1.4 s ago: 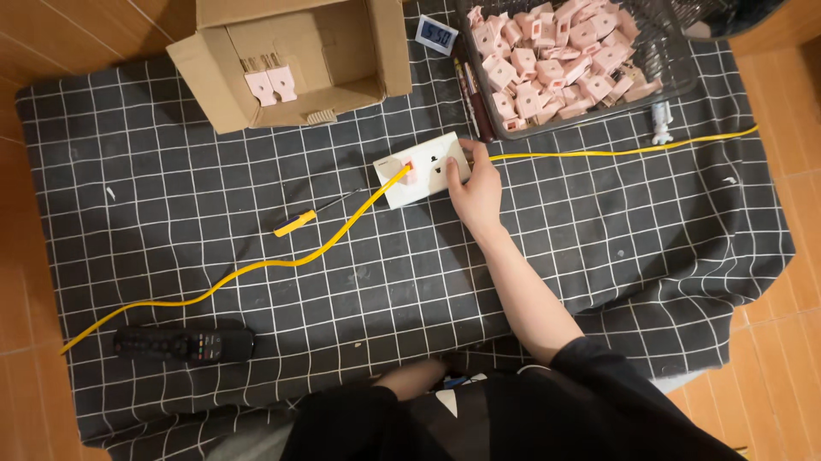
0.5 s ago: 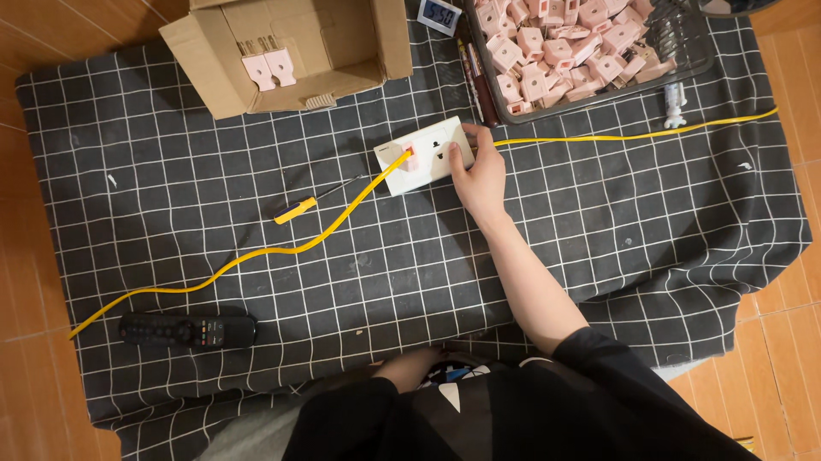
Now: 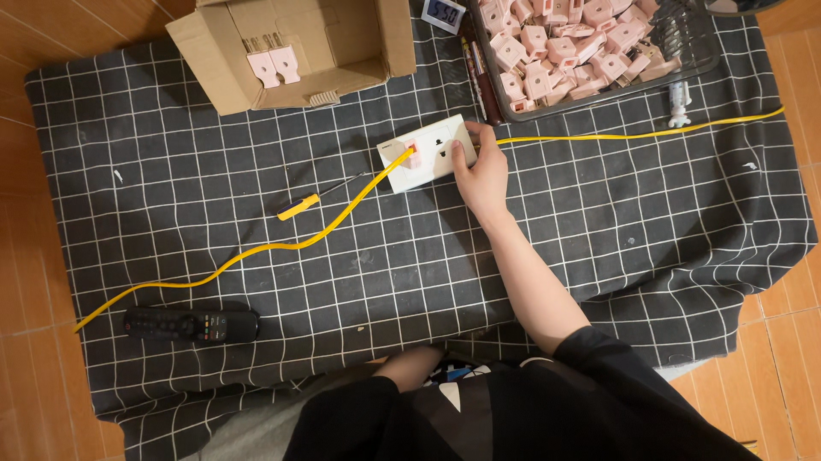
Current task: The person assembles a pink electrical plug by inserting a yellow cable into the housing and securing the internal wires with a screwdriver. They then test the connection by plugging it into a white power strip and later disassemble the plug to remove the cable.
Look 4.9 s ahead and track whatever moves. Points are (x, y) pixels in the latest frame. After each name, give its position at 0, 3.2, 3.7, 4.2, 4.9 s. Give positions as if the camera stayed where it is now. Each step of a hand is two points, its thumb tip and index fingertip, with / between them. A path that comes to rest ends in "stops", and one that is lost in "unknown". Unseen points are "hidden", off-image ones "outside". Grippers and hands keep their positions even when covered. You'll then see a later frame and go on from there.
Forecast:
left hand: (440, 378)/(447, 360) (363, 435)/(350, 425) outside/(466, 423) (346, 233)/(336, 202) (393, 261)/(399, 249)

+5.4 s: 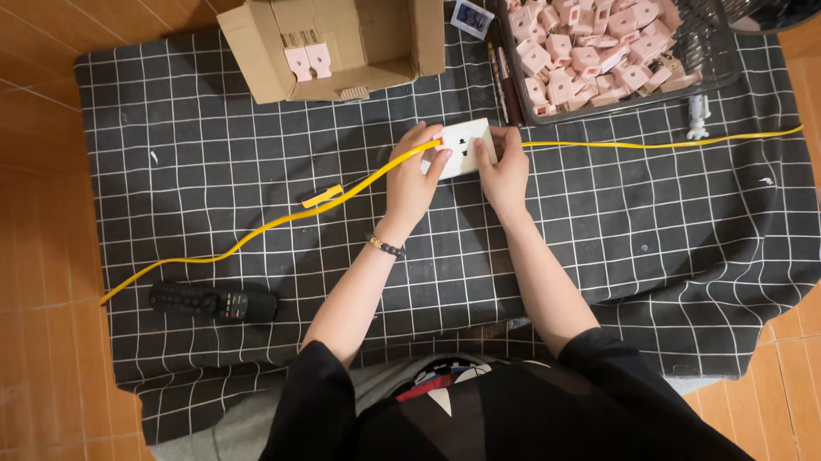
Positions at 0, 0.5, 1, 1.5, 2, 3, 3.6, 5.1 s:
pink two-pin plug: (439, 142) (469, 136) (466, 146) stops
yellow plug cable: (276, 223) (289, 212) (296, 223) stops
left hand: (453, 147)/(441, 118) (480, 144)/(474, 121) (451, 179)/(438, 137) (426, 183)/(408, 146) stops

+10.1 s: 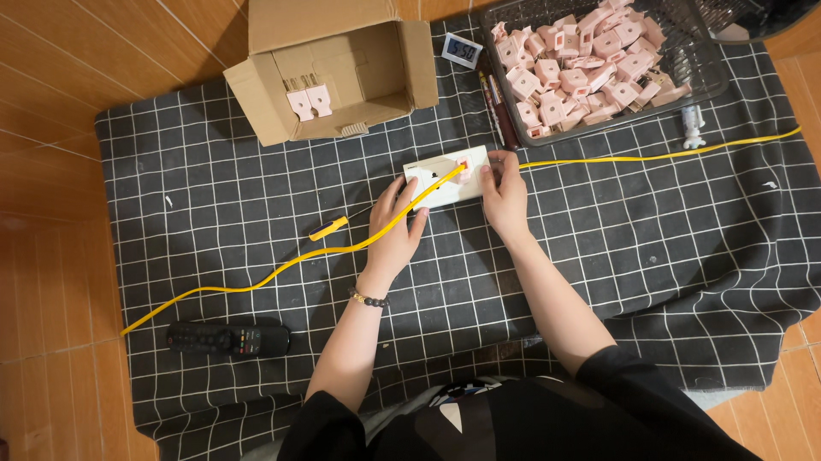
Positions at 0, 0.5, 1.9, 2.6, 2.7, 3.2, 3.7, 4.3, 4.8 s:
white power strip: (448, 177) (448, 176) (447, 178) (445, 180) (446, 182) (451, 183) (461, 148) stops
pink two-pin plug: (463, 170) (463, 170) (463, 170) (463, 170) (463, 170) (458, 182) (418, 185) (429, 203) (433, 206)
yellow plug cable: (303, 257) (303, 257) (291, 236) (284, 227) (285, 228) (285, 237) (258, 251) (260, 264) (266, 264)
left hand: (426, 211)/(416, 178) (427, 211)/(415, 178) (381, 211)/(398, 203) (347, 198)/(359, 188) (345, 196)/(360, 182) (458, 185)/(447, 152) (405, 188)/(398, 167) (396, 208)/(410, 190) (410, 213)/(415, 198)
right hand: (488, 167)/(489, 157) (488, 169)/(489, 157) (483, 166)/(489, 152) (471, 166)/(474, 161) (468, 166)/(469, 168) (466, 167)/(475, 177) (488, 159)/(505, 142) (468, 177)/(471, 181) (431, 200)/(420, 206)

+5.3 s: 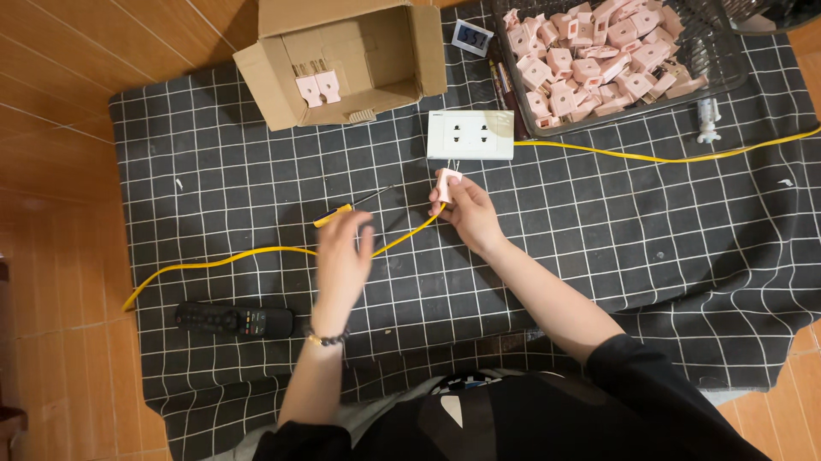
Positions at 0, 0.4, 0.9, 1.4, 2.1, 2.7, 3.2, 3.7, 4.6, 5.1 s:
pink two-pin plug: (449, 184) (451, 180) (451, 175) (449, 173) (448, 174) (449, 175) (448, 174) (448, 176) (445, 178) (455, 163)
yellow-handled screwdriver: (344, 210) (355, 221) (395, 195) (402, 209) (401, 204) (393, 198) stops
left hand: (370, 231)/(372, 216) (341, 221)/(348, 209) (399, 201)/(397, 188) (407, 216)/(405, 208) (400, 205)/(396, 199) (392, 204)/(393, 186) (385, 201)/(391, 186) (380, 193)/(388, 192) (380, 195)/(385, 193) (394, 205)/(393, 191)
right hand: (448, 175)/(432, 170) (438, 182)/(437, 166) (436, 179)/(438, 161) (437, 183)/(438, 164) (436, 185)/(440, 168) (438, 186)/(442, 172) (437, 186)/(444, 168) (437, 187)/(446, 168) (435, 188)/(443, 171) (464, 161)/(448, 151)

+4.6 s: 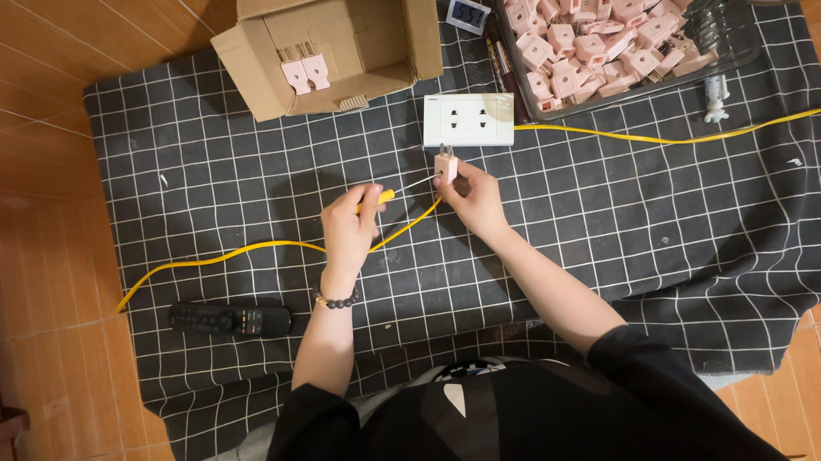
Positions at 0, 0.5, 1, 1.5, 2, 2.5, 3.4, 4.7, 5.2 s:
pink two-pin plug: (445, 169) (456, 153) (453, 154) (450, 159) (448, 170) (446, 173) (447, 177) (426, 200) (444, 180)
yellow plug cable: (285, 242) (286, 235) (283, 238) (285, 241) (285, 243) (288, 244) (288, 247) (278, 265) (289, 249)
yellow-handled screwdriver: (387, 196) (391, 192) (391, 192) (391, 193) (384, 198) (381, 194) (359, 183) (366, 193) (371, 189)
left hand: (377, 189)/(382, 187) (393, 200)/(391, 184) (393, 199)/(394, 183) (389, 199)/(395, 187) (375, 196)/(383, 192) (378, 197)/(381, 184) (358, 185)/(354, 177) (429, 221)/(419, 183) (380, 194)/(375, 177)
right hand: (435, 180)/(442, 161) (464, 151)/(447, 140) (464, 159)/(444, 139) (456, 162)/(444, 144) (439, 175)/(437, 150) (437, 182)/(435, 159) (443, 180)/(437, 165) (420, 215)/(414, 191) (437, 181)/(429, 164)

